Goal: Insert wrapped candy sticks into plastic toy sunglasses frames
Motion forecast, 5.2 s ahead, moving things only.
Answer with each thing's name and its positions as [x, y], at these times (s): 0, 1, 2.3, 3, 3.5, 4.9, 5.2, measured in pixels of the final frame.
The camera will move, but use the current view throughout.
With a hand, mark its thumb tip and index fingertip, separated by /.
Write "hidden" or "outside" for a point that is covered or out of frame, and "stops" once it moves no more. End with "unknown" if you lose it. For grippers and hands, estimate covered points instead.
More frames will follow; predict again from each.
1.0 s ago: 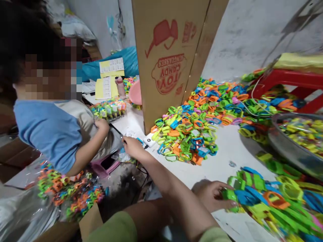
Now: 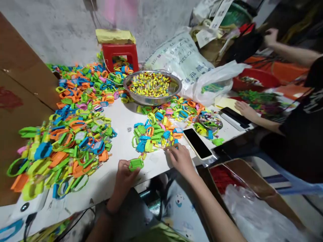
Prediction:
yellow wrapped candy stick: hidden [142, 160] [147, 161] hidden hidden [150, 164] [143, 164]
left hand: [139, 166]/[130, 163] [144, 167]/[135, 161] [147, 170]/[140, 162] [148, 170]/[143, 167] [147, 167]/[143, 167] [148, 174]/[143, 158] [136, 167]/[132, 157]
right hand: [169, 149]/[166, 148] [143, 161]/[139, 159] [148, 164]/[146, 165] [146, 167]/[144, 162] [145, 168]/[144, 160] [149, 167]/[147, 164] [157, 159]/[154, 156]

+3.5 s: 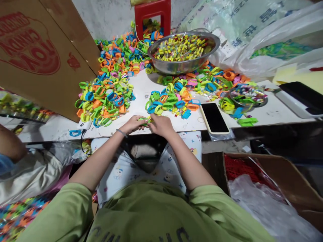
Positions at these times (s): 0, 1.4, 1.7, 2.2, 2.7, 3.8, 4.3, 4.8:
green plastic toy frame: [144, 121] [144, 118] [138, 116] hidden hidden hidden hidden hidden
blue plastic toy frame: hidden hidden hidden [152, 109] [151, 108] [148, 115] [146, 117] [148, 121]
left hand: [150, 120]/[148, 123] [150, 126]/[150, 116] [141, 116]/[141, 113] [102, 87]/[87, 76] [150, 108]/[149, 104] [145, 115]/[144, 113] [147, 117]/[145, 114] [153, 121]/[149, 116]
right hand: [150, 123]/[151, 118] [153, 122]/[152, 120] [161, 117]/[159, 117] [163, 114]/[164, 114] [159, 113]/[160, 115] [149, 116]/[151, 116] [155, 116]/[154, 115] [155, 116]/[154, 114]

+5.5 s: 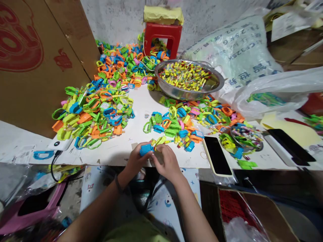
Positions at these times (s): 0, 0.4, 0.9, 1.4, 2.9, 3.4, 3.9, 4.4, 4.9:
yellow plastic toy frame: hidden [161, 142] [161, 142] [163, 137] [151, 156] [153, 159] [141, 153] [136, 153] [137, 160]
yellow candy stick with red tip: hidden hidden hidden hidden [161, 155] [164, 158] [157, 153] [158, 150] [149, 157]
left hand: [152, 151]/[150, 145] [149, 149]/[148, 146] [122, 110]/[118, 99] [162, 144]/[160, 146] [150, 156]/[150, 164] [152, 157]/[158, 163] [145, 157]/[141, 150] [143, 157]/[139, 148] [141, 163]/[144, 148]
right hand: [155, 154]/[156, 152] [153, 155]/[155, 153] [167, 143]/[167, 141] [167, 145]/[165, 142] [156, 157]/[156, 160] [160, 159]/[154, 162] [154, 156]/[149, 153] [160, 150]/[156, 150] [150, 156]/[146, 155]

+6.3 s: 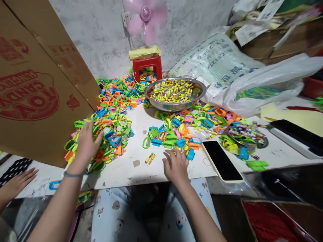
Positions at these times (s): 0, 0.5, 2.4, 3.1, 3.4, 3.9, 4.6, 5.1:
green plastic toy frame: [146, 143] [145, 142] [143, 167] [143, 178] [142, 178] [138, 173] [128, 181] [133, 182]
yellow candy stick with red tip: hidden hidden [152, 173] [151, 172] [151, 173] [151, 175] [140, 175] [142, 177]
left hand: [105, 131]/[98, 121] [147, 146]/[145, 144] unknown
right hand: [167, 157]/[166, 151] [163, 161]/[159, 155] [146, 173]/[145, 176] [146, 175]/[146, 178] [145, 175]/[146, 178] [144, 174]/[143, 174] [140, 176]/[137, 173] [143, 177]/[141, 178]

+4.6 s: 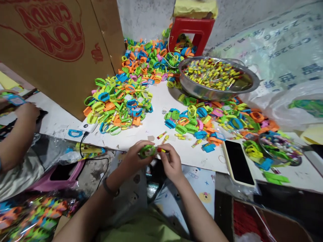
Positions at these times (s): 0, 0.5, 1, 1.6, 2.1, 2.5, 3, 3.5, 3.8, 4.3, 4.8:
green plastic toy frame: [147, 152] [148, 154] [146, 153] [142, 146] hidden hidden hidden hidden hidden hidden hidden
yellow candy stick with red tip: [161, 151] [161, 152] [156, 152] [152, 149] hidden hidden hidden hidden hidden hidden hidden
blue plastic toy frame: [170, 124] [170, 124] [170, 124] [170, 124] [170, 124] [170, 124] [171, 123] [160, 141] [144, 133] [144, 136] [155, 144]
yellow wrapped candy stick: hidden hidden hidden [180, 134] [180, 134] [183, 138] [191, 138] [174, 154] [199, 147] [185, 143] [172, 151]
left hand: [153, 156]/[154, 146] [153, 158]/[155, 148] [152, 159]/[154, 148] [149, 150]/[151, 146] [121, 83]/[112, 68] [161, 131]/[164, 126] [173, 124]/[174, 122] [169, 147]/[161, 135] [150, 138]/[146, 132] [150, 143]/[149, 136] [163, 154]/[162, 141]
right hand: [161, 151]/[157, 148] [161, 153]/[159, 153] [157, 156]/[155, 154] [150, 150]/[151, 149] [185, 142]/[184, 136] [183, 139]/[183, 137] [190, 140]/[187, 136] [171, 151]/[169, 146] [198, 148]/[196, 142] [186, 146]/[183, 141] [173, 151]/[171, 148]

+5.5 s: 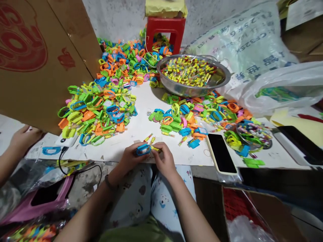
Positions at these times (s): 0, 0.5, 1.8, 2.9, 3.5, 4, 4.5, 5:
blue plastic toy frame: [143, 149] [145, 151] [87, 88] hidden [86, 89] stops
green plastic toy frame: hidden hidden hidden hidden [160, 128] [165, 149] [154, 140] [146, 141]
yellow wrapped candy stick: hidden hidden [180, 139] [170, 126] [172, 131] [171, 130] [170, 129] [160, 139]
left hand: [149, 155]/[147, 144] [149, 157]/[149, 146] [91, 82]/[80, 75] [166, 128]/[167, 127] [164, 132]/[160, 128] [171, 151]/[167, 144] [163, 143]/[156, 134] [156, 142]/[150, 131]
right hand: [154, 150]/[153, 148] [154, 153]/[152, 153] [181, 142]/[179, 137] [171, 128]/[168, 122] [168, 129]/[166, 130] [179, 122]/[175, 126] [174, 128]/[171, 129] [159, 139]/[158, 139]

